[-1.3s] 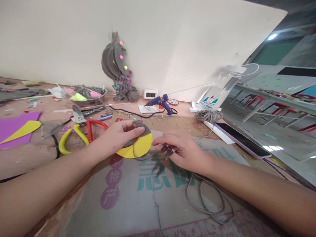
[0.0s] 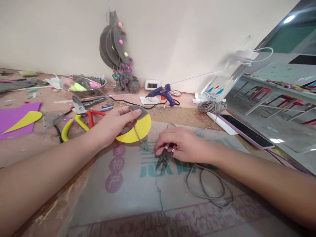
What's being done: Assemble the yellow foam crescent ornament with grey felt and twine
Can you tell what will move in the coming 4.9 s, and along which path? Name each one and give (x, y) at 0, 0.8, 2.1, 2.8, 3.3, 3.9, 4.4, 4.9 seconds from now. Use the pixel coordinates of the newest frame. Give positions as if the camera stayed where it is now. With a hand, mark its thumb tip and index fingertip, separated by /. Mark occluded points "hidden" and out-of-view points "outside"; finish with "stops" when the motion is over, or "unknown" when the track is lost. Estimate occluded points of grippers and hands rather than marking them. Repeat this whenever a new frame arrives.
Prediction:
yellow foam crescent with grey felt and twine: (138, 128) (139, 129) (143, 139) (143, 137) (142, 137) stops
small metal thread snips: (166, 157) (178, 160) (169, 126) (168, 118) (163, 125) stops
left hand: (143, 112)/(139, 118) (145, 114)/(140, 122) (152, 126)/(145, 132) (151, 125)/(146, 131) (150, 123)/(145, 131) (150, 123)/(146, 129) stops
right hand: (163, 151)/(159, 154) (164, 156)/(156, 164) (155, 129)/(156, 133) (165, 120)/(159, 121) (167, 127)/(162, 122) stops

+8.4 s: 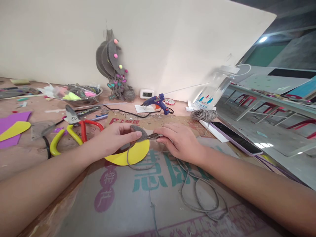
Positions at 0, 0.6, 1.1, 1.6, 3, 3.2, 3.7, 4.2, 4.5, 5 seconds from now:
small metal thread snips: (154, 136) (154, 137) (154, 136) (153, 138) (156, 135) (158, 133) (159, 129) (154, 135) stops
right hand: (159, 138)/(155, 134) (159, 137)/(155, 135) (159, 139)/(155, 134) (157, 139)/(153, 135) (149, 137)/(147, 142) (149, 138)/(149, 143) (158, 134)/(154, 129) (158, 138)/(154, 133) stops

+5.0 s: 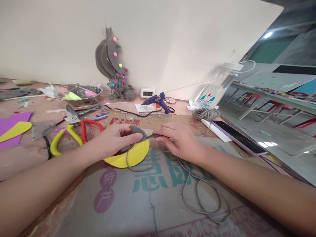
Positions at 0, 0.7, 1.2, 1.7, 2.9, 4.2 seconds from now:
small metal thread snips: (154, 136) (154, 136) (153, 136) (153, 136) (154, 136) (163, 135)
right hand: (157, 137)/(154, 135) (157, 138)/(153, 135) (158, 137)/(154, 134) (157, 139)/(153, 133) (156, 140)/(152, 132) (152, 141)/(150, 138)

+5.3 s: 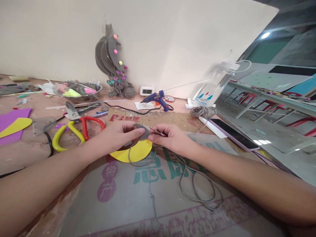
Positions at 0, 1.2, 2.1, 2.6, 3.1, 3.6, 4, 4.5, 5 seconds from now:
small metal thread snips: (159, 132) (159, 132) (154, 133) stops
right hand: (147, 137)/(148, 139) (151, 133)/(150, 139) (157, 135)/(153, 131) stops

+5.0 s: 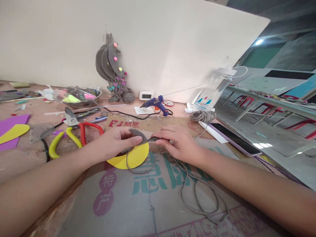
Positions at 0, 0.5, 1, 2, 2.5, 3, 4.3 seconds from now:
right hand: (156, 141)/(151, 138) (156, 141)/(153, 137) (156, 142)/(151, 138) (145, 141)/(149, 143) (147, 141)/(150, 146) (148, 143)/(149, 147) (157, 141)/(153, 137)

